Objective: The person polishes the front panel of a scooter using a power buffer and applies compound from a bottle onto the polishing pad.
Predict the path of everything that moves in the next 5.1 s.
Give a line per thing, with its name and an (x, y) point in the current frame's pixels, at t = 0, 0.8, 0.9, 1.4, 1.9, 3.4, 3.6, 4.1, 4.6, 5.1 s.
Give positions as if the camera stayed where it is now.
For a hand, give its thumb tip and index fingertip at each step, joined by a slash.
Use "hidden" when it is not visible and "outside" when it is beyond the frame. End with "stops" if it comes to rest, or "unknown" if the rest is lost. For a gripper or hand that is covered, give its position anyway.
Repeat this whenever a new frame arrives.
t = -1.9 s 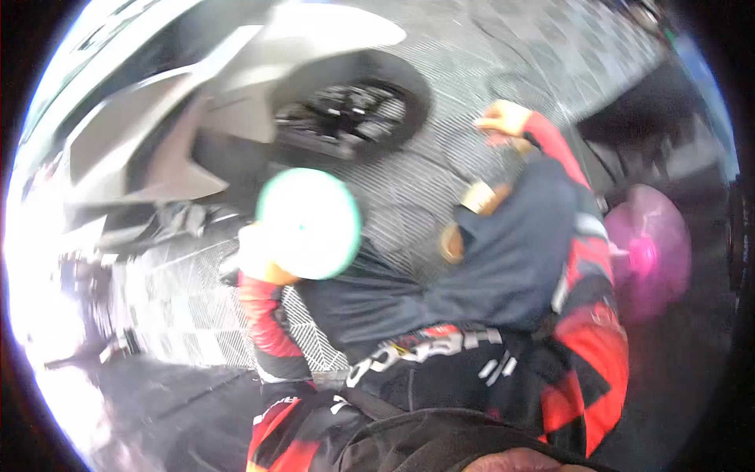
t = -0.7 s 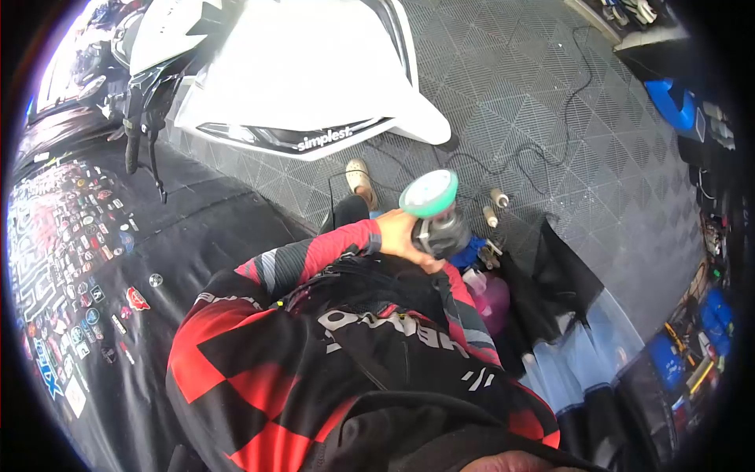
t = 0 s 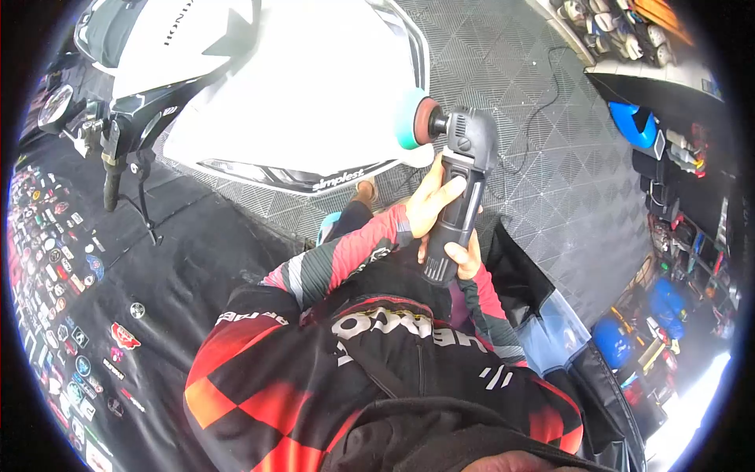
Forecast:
black power buffer with green pad: (464, 171) (437, 37) (433, 28) (459, 68) outside (438, 57) (396, 11) (426, 52) (412, 19) (464, 103)
left hand: (461, 176)/(466, 154) (472, 42)/(460, 28) (466, 32)/(455, 18) (495, 85)/(484, 63) outside (463, 69)/(458, 46) (401, 11)/outside (438, 57)/(446, 30) (431, 18)/(430, 1) (493, 124)/(481, 97)
right hand: (451, 242)/(432, 221) (482, 110)/(471, 63) (482, 96)/(469, 52) (496, 133)/(488, 81) (443, 36)/(434, 9) (476, 128)/(477, 75) (447, 83)/(454, 41) (469, 122)/(474, 73) (458, 93)/(456, 54) (487, 168)/(493, 109)

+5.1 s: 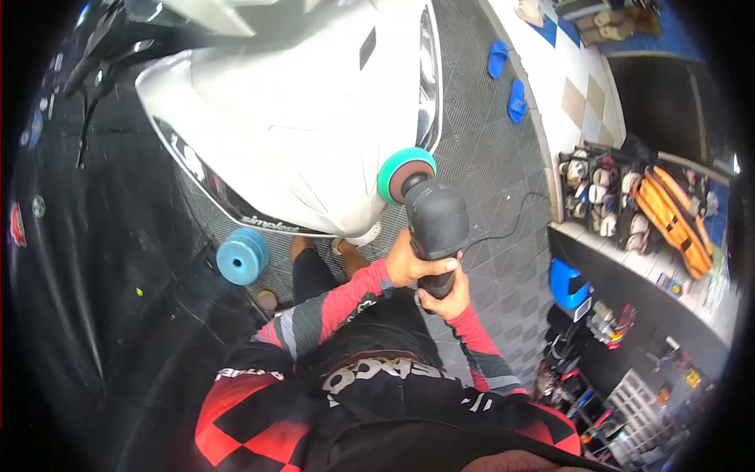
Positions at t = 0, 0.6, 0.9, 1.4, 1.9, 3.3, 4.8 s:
black power buffer with green pad: (435, 222) (470, 96) (455, 132) (446, 121) (451, 59) (433, 205) (476, 169)
left hand: (452, 264)/(456, 229) (486, 83)/(495, 80) (475, 140)/(489, 123) (460, 142)/(481, 128) (472, 63)/(494, 62) (437, 250)/(455, 217) (484, 216)/(486, 186)
right hand: (418, 289)/(457, 238) (454, 183)/(474, 141) (442, 225)/(473, 180) (435, 229)/(472, 184) (444, 174)/(467, 139) (417, 286)/(469, 233) (448, 240)/(470, 208)

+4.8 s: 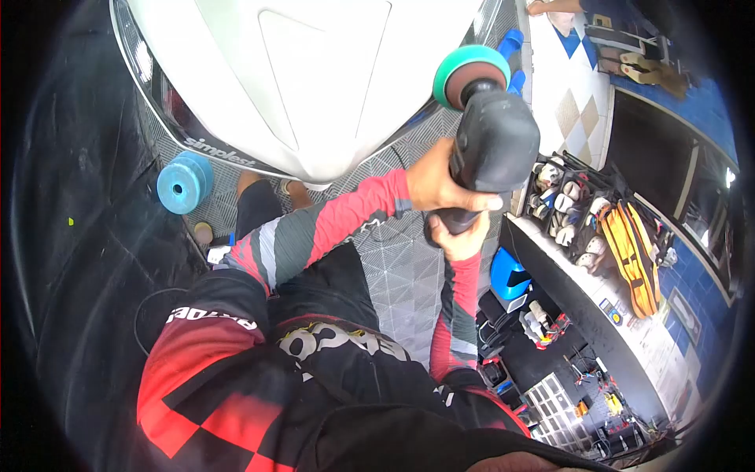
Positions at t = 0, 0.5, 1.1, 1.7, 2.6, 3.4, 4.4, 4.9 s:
black power buffer with green pad: (490, 147) (514, 113) (472, 141) (496, 111) (461, 157) (410, 186) (355, 236) (382, 216)
left hand: (493, 205)/(498, 170) (529, 175)/(527, 137) (493, 191)/(498, 166) (526, 155)/(529, 139) (479, 219)/(481, 179) (425, 251)/(434, 207) (365, 275)/(371, 253) (400, 261)/(404, 235)
right hand: (429, 214)/(464, 185) (440, 201)/(473, 166) (414, 234)/(488, 178) (429, 223)/(484, 181) (403, 244)/(438, 194) (370, 256)/(415, 209) (326, 299)/(316, 268) (355, 283)/(359, 241)

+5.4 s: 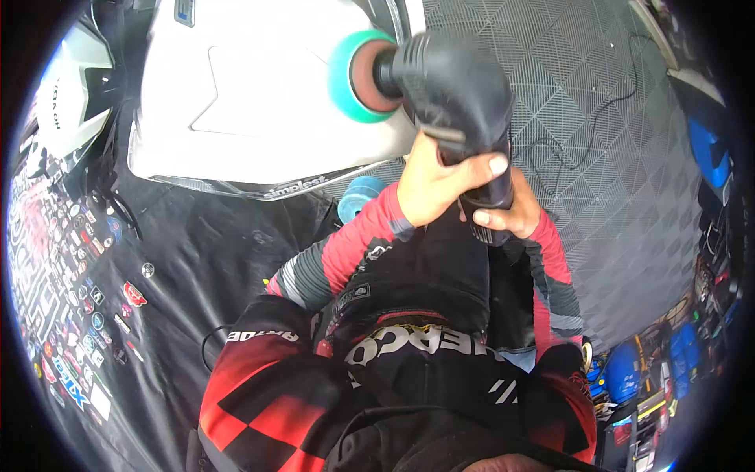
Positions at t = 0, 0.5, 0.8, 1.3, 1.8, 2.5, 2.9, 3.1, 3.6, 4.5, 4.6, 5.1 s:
black power buffer with green pad: (460, 109) (483, 148) (482, 121) (458, 135) (469, 79) (437, 33) (481, 138) (468, 91) (491, 132) (430, 198) (454, 206) (345, 143)
left hand: (500, 158)/(497, 124) (523, 187)/(492, 145) (516, 167)/(502, 134) (501, 199)/(508, 153) (516, 144)/(515, 96) (481, 91)/(494, 34) (505, 207)/(505, 136) (501, 172)/(508, 106) (517, 199)/(509, 135) (453, 261)/(467, 221) (471, 256)/(475, 227) (378, 204)/(407, 138)
right hand: (480, 214)/(465, 173) (508, 238)/(472, 214) (493, 225)/(475, 186) (484, 237)/(483, 174) (480, 196)/(502, 144) (468, 169)/(503, 104) (481, 232)/(515, 162) (478, 208)/(520, 120) (495, 224)/(499, 178) (432, 284)/(438, 236) (442, 288)/(440, 249) (393, 265)/(389, 194)

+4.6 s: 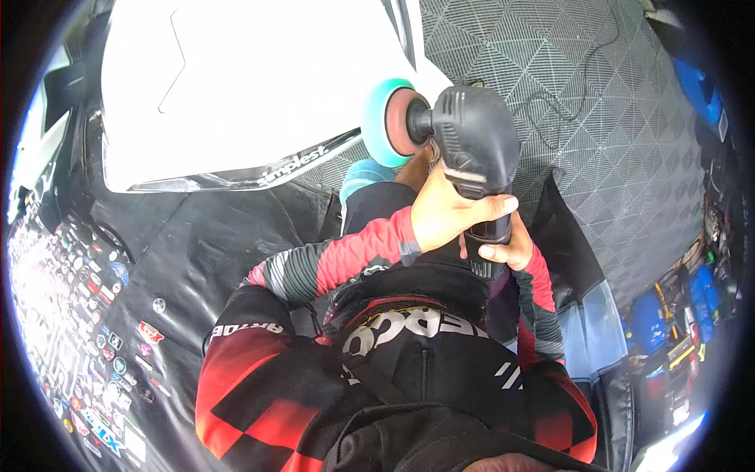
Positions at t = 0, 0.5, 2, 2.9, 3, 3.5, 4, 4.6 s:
black power buffer with green pad: (474, 153) (343, 81) (352, 67) (341, 69) (397, 100) (332, 121) (435, 179) (122, 99)
left hand: (508, 201)/(503, 170) (401, 131)/(414, 68) (405, 96)/(400, 66) (402, 74)/(419, 59) (456, 112)/(463, 90) (370, 160)/(402, 114) (468, 193)/(476, 171) (78, 127)/(143, 29)
right hand: (479, 248)/(466, 207) (427, 221)/(404, 142) (410, 218)/(404, 174) (436, 205)/(432, 181) (466, 223)/(457, 193) (369, 257)/(371, 217) (435, 263)/(432, 242) (198, 229)/(251, 172)

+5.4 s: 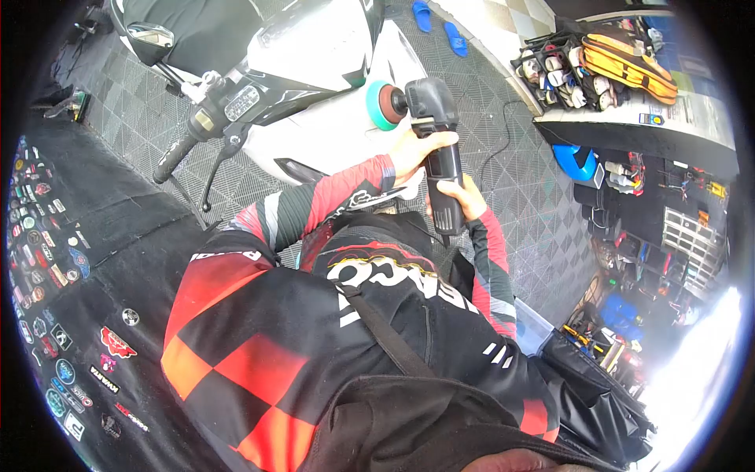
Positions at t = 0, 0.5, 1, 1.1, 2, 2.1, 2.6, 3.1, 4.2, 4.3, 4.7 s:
black power buffer with green pad: (434, 127) (433, 129) (430, 120) (422, 129) (435, 134) (432, 139) (425, 144) (422, 140) (402, 139) (390, 154) (411, 147)
left hand: (455, 136)/(448, 118) (453, 143)/(447, 127) (446, 135)/(445, 125) (444, 147)/(445, 133) (455, 149)/(447, 131) (455, 154)/(447, 133) (443, 161)/(444, 147) (441, 157)/(442, 141) (421, 166)/(416, 146) (415, 177)/(413, 155) (430, 171)/(431, 153)
right hand: (441, 181)/(432, 178) (438, 184)/(431, 172) (439, 180)/(428, 162) (438, 188)/(430, 162) (439, 186)/(426, 178) (443, 190)/(429, 181) (435, 201)/(429, 181) (434, 195)/(430, 176) (411, 208)/(408, 174) (412, 210)/(409, 167) (418, 208)/(421, 172)

